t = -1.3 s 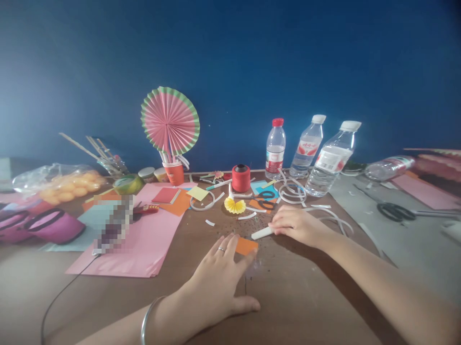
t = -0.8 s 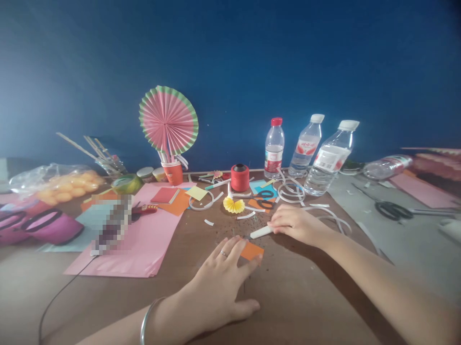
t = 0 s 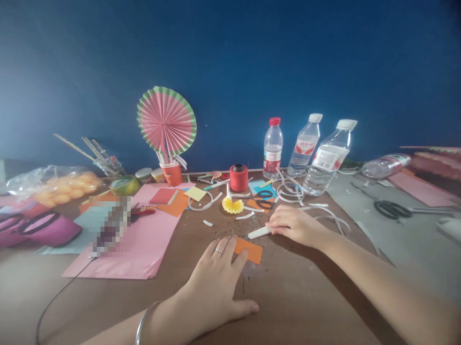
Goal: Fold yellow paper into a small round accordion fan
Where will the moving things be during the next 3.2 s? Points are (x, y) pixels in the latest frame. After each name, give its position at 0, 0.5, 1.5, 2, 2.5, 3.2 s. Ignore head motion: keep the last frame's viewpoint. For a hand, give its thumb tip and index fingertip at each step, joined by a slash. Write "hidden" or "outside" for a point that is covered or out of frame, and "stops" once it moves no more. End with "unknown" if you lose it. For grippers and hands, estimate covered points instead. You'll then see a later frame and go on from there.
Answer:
white craft knife: (264, 230) (259, 230) (274, 201) (285, 209) stops
orange paper piece: (248, 250) (248, 250) (248, 259) (246, 243) (259, 217) (245, 243)
left hand: (259, 311)/(246, 256) (259, 311)/(248, 256) (240, 256)/(248, 244) (239, 248)/(242, 233) (219, 234)/(231, 224) (235, 242)/(241, 241)
right hand: (273, 230)/(269, 232) (269, 231)/(262, 231) (264, 231)/(262, 227) (253, 243)/(259, 245) (265, 218)/(263, 220) (256, 239)/(252, 241)

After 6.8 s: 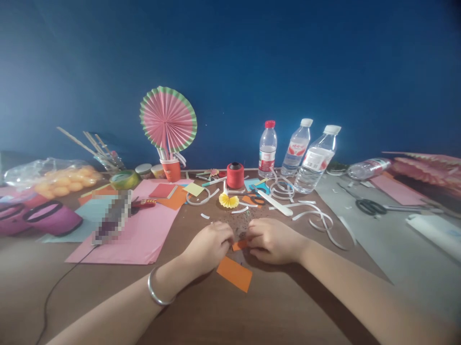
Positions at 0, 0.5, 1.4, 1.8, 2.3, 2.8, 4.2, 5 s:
orange paper piece: (240, 245) (240, 239) (239, 236) (244, 234) (240, 234) (243, 233) (240, 237) (241, 241)
left hand: (228, 241)/(235, 249) (232, 238)/(235, 240) (237, 232)/(237, 243) (238, 231)/(239, 238) (240, 238)/(239, 234) (238, 231)/(239, 231) (231, 232)/(239, 231) (235, 235)/(240, 238)
right hand: (253, 251)/(250, 251) (247, 243)/(247, 241) (245, 236)/(248, 237) (244, 238)/(243, 236) (245, 237)/(243, 235) (246, 231)/(244, 231) (250, 232)/(243, 233) (248, 235)/(246, 237)

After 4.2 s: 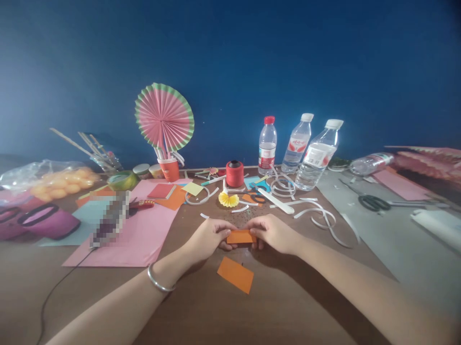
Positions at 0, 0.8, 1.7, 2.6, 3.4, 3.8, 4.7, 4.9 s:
right hand: (251, 231)/(243, 233) (248, 235)/(246, 237) (254, 232)/(248, 236) (252, 239)/(248, 242) (253, 239)/(244, 240) (253, 239)/(246, 240) (256, 242)/(260, 242) (257, 240)/(262, 243)

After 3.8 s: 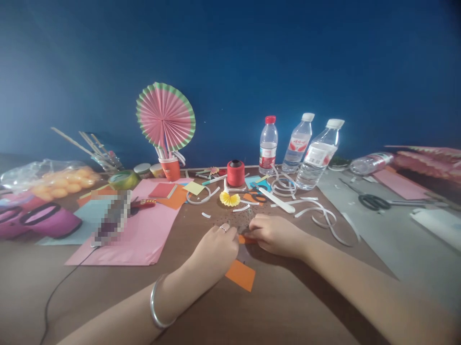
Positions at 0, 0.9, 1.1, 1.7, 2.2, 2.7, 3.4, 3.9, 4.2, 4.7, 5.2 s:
orange paper piece: (243, 240) (250, 239) (246, 240) (243, 241) (241, 242) (241, 243) (244, 242) (242, 242) (242, 242) (237, 232) (233, 224)
left hand: (228, 244)/(232, 246) (234, 247)/(244, 243) (230, 247)/(235, 247) (233, 235)/(239, 239) (232, 237)/(235, 238) (230, 238)/(233, 241) (227, 245)/(231, 247) (232, 239)/(235, 243) (231, 239)/(235, 242) (228, 252)/(235, 253) (221, 238)/(224, 237)
right hand: (254, 237)/(248, 239) (258, 241)/(261, 241) (258, 239)/(263, 241) (257, 236)/(253, 237) (257, 239)/(254, 242) (256, 241)/(249, 245) (262, 242)/(258, 243) (253, 239)/(253, 240) (256, 241)/(253, 242) (253, 246)/(245, 248) (254, 250)/(254, 249)

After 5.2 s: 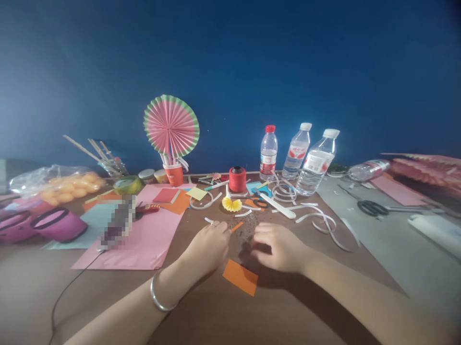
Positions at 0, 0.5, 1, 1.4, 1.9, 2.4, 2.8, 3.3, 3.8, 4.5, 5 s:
orange paper piece: (236, 228) (229, 220) stops
orange paper piece: (241, 277) (243, 247) (243, 244) (243, 246) (242, 246) (240, 247) (240, 247) (239, 246) (243, 247) stops
left hand: (224, 242)/(227, 242) (237, 238)/(237, 239) (237, 239)/(238, 241) (237, 240)/(234, 245) (237, 243)/(234, 245) unknown
right hand: (256, 255)/(256, 253) (250, 241)/(248, 242) (252, 240)/(251, 242) (251, 238)/(246, 240) (250, 242)/(246, 243) (249, 244)/(246, 244) (250, 245)/(245, 244) (250, 246)/(243, 243) (251, 245)/(244, 244) (252, 239)/(253, 242) (254, 240)/(253, 244)

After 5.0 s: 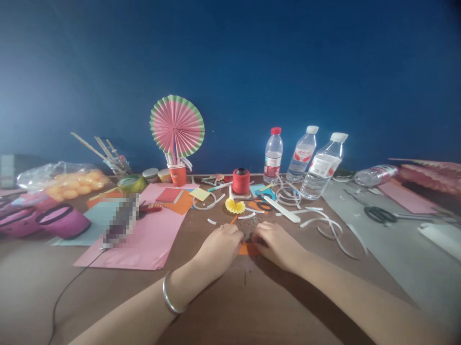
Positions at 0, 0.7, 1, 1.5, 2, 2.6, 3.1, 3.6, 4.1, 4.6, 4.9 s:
left hand: (239, 242)/(240, 246) (235, 255)/(240, 256) (238, 252)/(240, 255) (240, 239)/(243, 245) (243, 238)/(245, 243) (238, 245)/(248, 247) (239, 243)/(244, 245) (235, 243)/(242, 241) (238, 241)/(244, 246) (234, 241)/(236, 245) (232, 242)/(236, 245)

